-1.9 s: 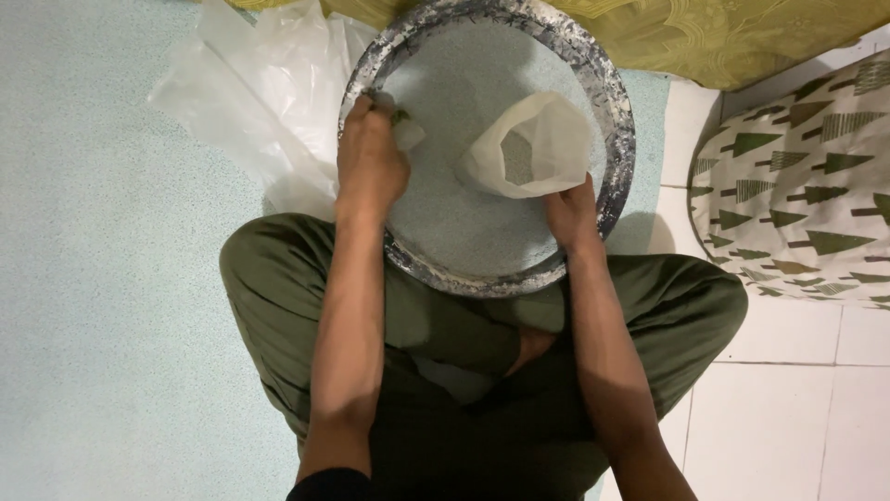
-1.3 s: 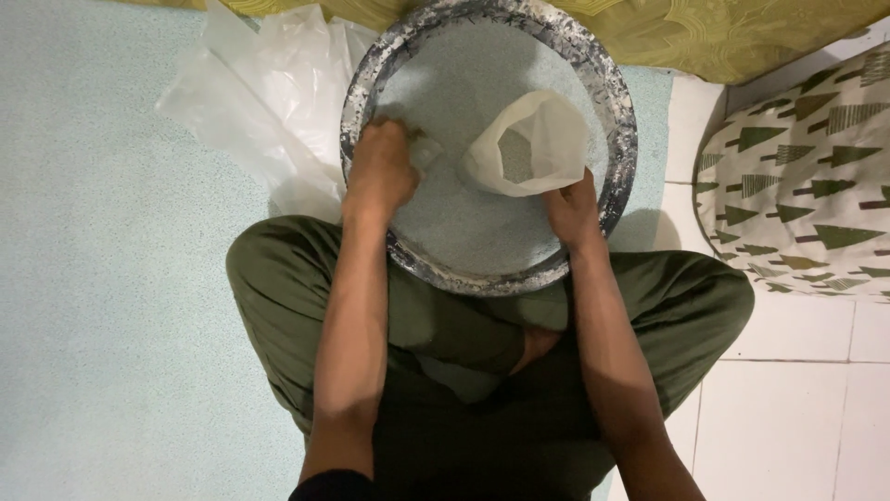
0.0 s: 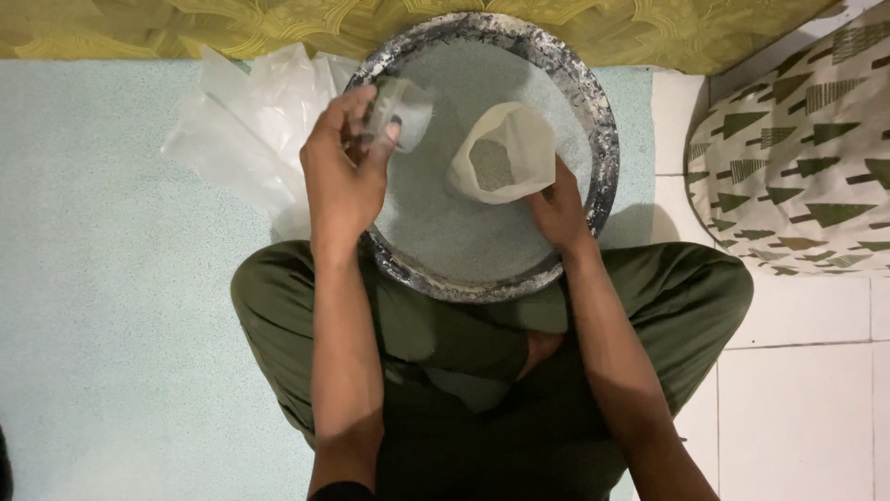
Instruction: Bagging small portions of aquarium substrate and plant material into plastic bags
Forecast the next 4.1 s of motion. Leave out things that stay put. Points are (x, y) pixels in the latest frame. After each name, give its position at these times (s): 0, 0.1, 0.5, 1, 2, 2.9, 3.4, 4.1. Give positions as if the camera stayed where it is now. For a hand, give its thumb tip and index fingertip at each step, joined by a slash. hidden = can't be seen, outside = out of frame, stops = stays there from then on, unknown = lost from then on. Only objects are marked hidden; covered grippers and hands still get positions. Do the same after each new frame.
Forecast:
small clear plastic cup with green base: (399, 113) (404, 103) (451, 89) (478, 96) (483, 98) (488, 102) stops
open translucent plastic bag of substrate: (505, 153) (506, 152) (508, 153) (520, 164) (523, 168) stops
left hand: (394, 135)/(370, 89) (399, 122)/(374, 82) (444, 132)/(407, 87) (464, 142)/(438, 104) (474, 147)/(454, 110) (478, 150)/(464, 113) (478, 149)/(466, 113) (482, 155)/(479, 120)
right hand: (523, 179)/(519, 153) (524, 177)/(519, 145) (524, 177)/(519, 171) (524, 177)/(518, 163) (521, 178)/(518, 169) (523, 178)/(513, 165) stops

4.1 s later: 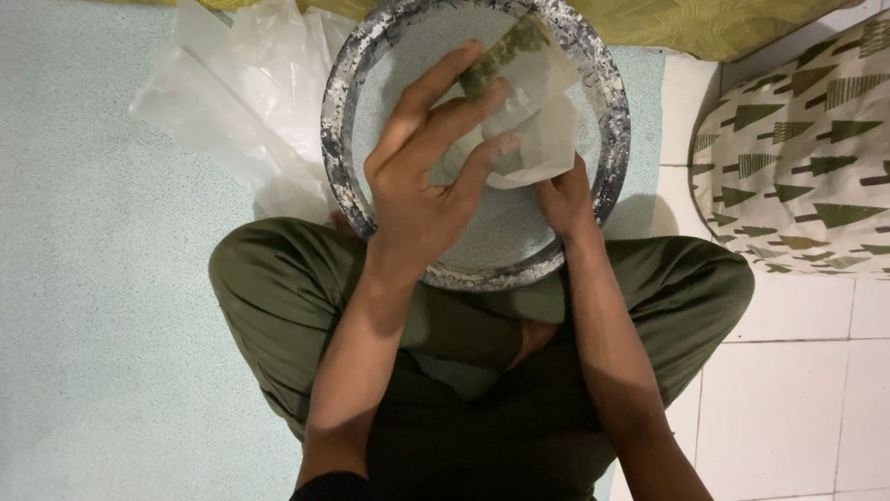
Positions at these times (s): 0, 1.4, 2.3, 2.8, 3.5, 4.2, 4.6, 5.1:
small clear plastic cup with green base: (520, 77) (530, 82) (534, 80) (513, 65) (385, 73) (551, 171) (590, 278) (583, 280)
open translucent plastic bag of substrate: (530, 153) (531, 155) (532, 155) (525, 148) (514, 132) (539, 123) stops
left hand: (500, 134)/(502, 93) (509, 136)/(505, 98) (516, 137)/(508, 100) (507, 126)/(485, 101) (397, 91)/(369, 50) (521, 181)/(508, 139) (562, 246)/(565, 231) (579, 242)/(599, 226)
right hand: (530, 160)/(522, 142) (528, 159)/(518, 144) (527, 159)/(518, 146) (528, 160)/(520, 149) (525, 160)/(520, 142) (636, 204)/(622, 162) (660, 276)/(599, 211) (608, 283)/(593, 238)

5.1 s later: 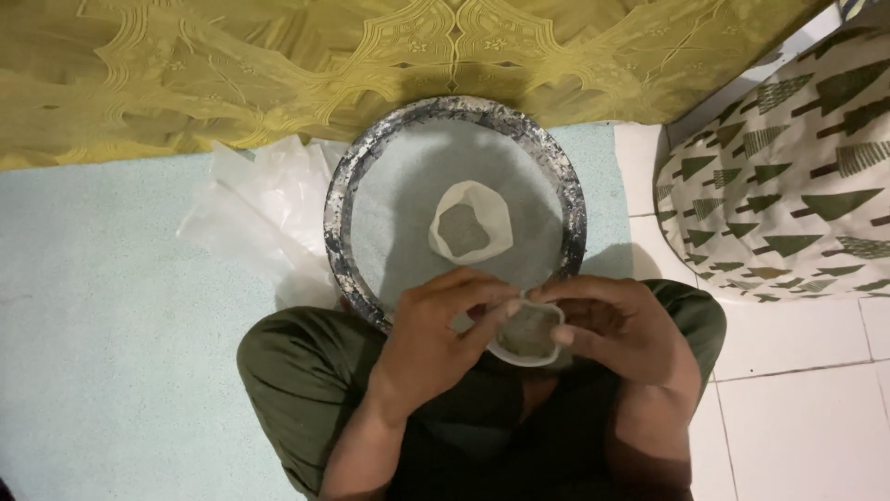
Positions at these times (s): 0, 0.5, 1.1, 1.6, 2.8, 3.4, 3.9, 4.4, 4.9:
small clear plastic cup with green base: (527, 334) (554, 191) (541, 183) (539, 183) (533, 190) (559, 95) (533, 156) (530, 160) (526, 165)
open translucent plastic bag of substrate: (470, 223) (470, 223) (463, 187) (466, 187) (473, 209) (472, 212) (468, 206) (463, 208) (461, 210)
left hand: (513, 304)/(525, 290) (462, 278)/(427, 169) (486, 242)/(458, 191) (494, 243)/(455, 183) (492, 244)/(460, 196) (493, 248)/(463, 197) (496, 252)/(462, 186) stops
right hand: (552, 334)/(537, 298) (558, 221)/(577, 173) (541, 209)/(551, 180) (539, 210)/(547, 181) (526, 208)/(536, 183) (582, 121)/(671, 22) (549, 195)/(569, 152) (540, 198)/(559, 160) (527, 205)/(571, 148)

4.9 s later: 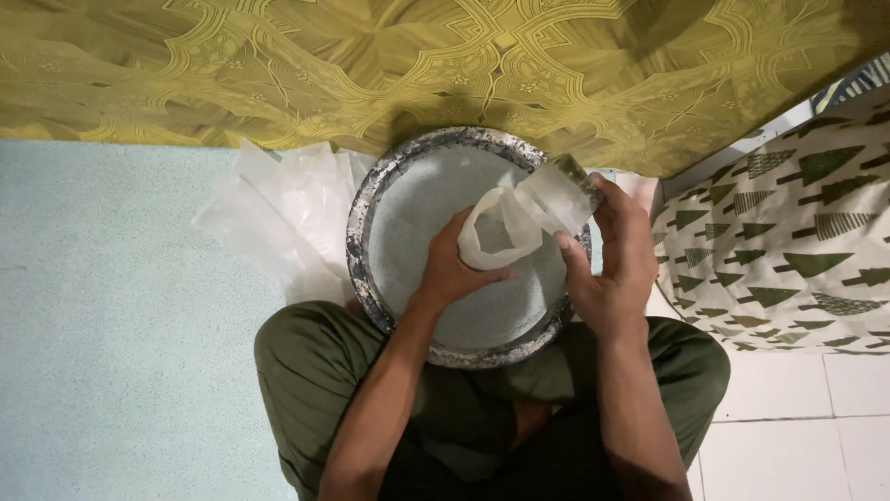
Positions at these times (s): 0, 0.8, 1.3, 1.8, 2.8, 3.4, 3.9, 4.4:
small clear plastic cup with green base: (560, 196) (548, 203) (556, 203) (550, 203) (555, 206) (553, 208) (569, 199) (542, 210)
left hand: (513, 273)/(482, 206) (502, 275)/(482, 213) (499, 275)/(477, 217) (497, 274)/(473, 216) (498, 278)/(475, 219) (497, 281)/(474, 221) (497, 283)/(474, 219) (495, 274)/(478, 218)
right hand: (557, 232)/(603, 186) (545, 242)/(595, 194) (553, 242)/(609, 194) (555, 238)/(594, 198) (551, 245)/(603, 198) (551, 250)/(595, 202) (580, 235)/(627, 197) (544, 232)/(548, 195)

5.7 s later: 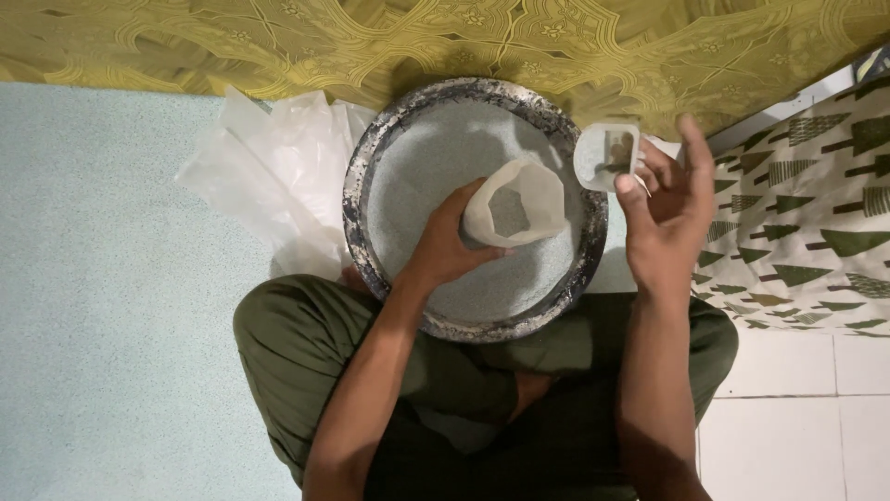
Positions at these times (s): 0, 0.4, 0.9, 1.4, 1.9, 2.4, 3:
small clear plastic cup with green base: (608, 156) (590, 167) (576, 172) (567, 174) (561, 177) (557, 178) (549, 180)
right hand: (616, 173)/(688, 115) (593, 204)/(669, 151) (575, 213)/(644, 166) (567, 215)/(627, 173) (562, 213)/(607, 177) (562, 214)/(604, 180) (554, 223)/(592, 185)

